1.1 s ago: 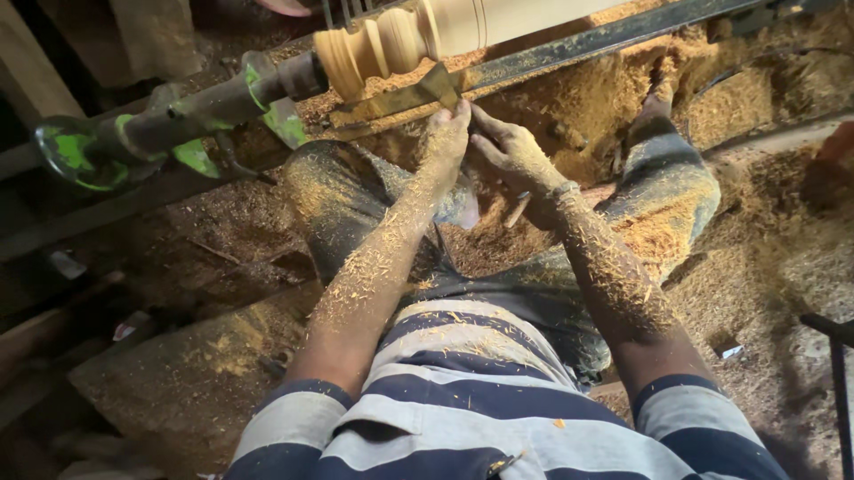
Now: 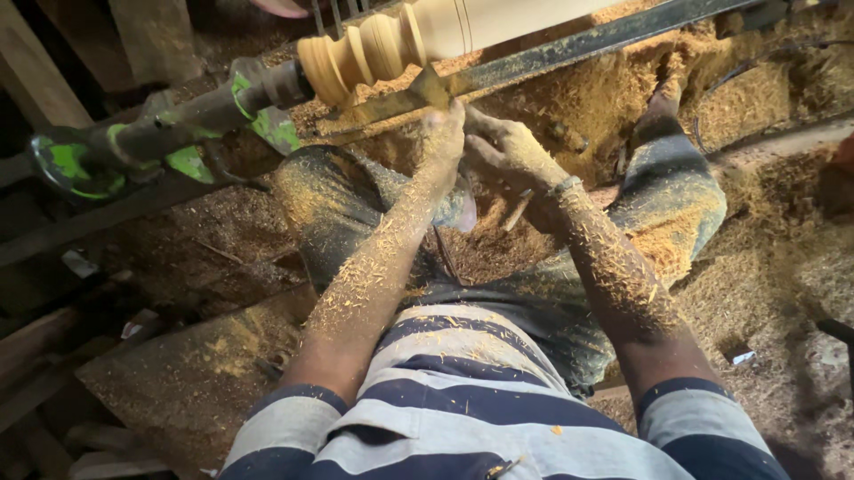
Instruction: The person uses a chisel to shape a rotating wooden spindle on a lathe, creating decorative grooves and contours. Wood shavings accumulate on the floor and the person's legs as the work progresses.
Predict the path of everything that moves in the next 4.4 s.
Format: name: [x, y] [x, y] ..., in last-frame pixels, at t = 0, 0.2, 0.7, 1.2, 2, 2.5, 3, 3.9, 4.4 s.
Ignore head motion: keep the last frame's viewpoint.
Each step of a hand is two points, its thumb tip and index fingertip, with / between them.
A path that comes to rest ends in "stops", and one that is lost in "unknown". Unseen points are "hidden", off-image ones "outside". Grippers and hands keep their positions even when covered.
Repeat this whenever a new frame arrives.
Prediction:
flat metal wood-turning chisel: [435, 92] [434, 89] [459, 83] stops
left hand: [455, 103]/[454, 115] [453, 98]/[455, 109] [472, 97]/[470, 117] [471, 99]/[476, 119] [471, 99]/[476, 119] [474, 99]/[477, 118] [473, 97]/[471, 114] [471, 108]/[469, 125] [474, 103]/[474, 118]
right hand: [470, 135]/[461, 97] [471, 137]/[463, 99] [473, 144]/[480, 101] [472, 143]/[478, 103] [467, 143]/[477, 105] [467, 140]/[475, 101] [470, 140]/[479, 102] [479, 147]/[485, 105] [482, 148]/[489, 104]

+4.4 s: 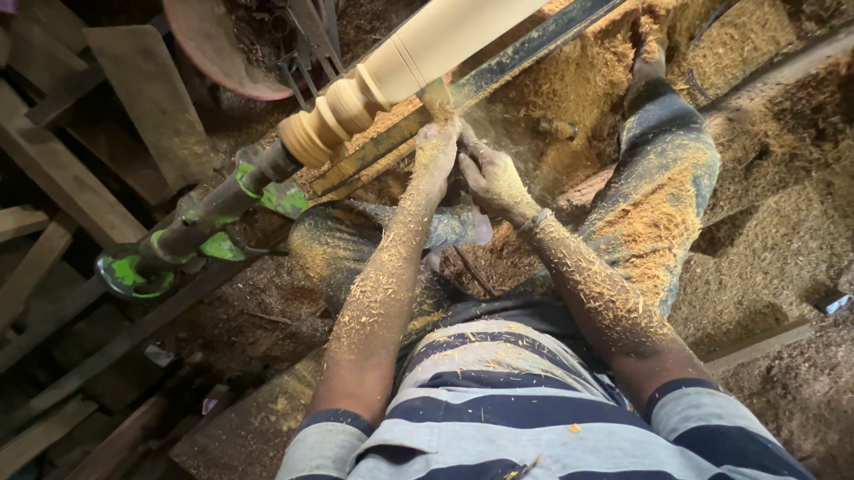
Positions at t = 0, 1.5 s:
flat metal wood-turning chisel: [439, 105] [454, 97]
left hand: [456, 117]/[460, 130] [476, 118]/[472, 120]

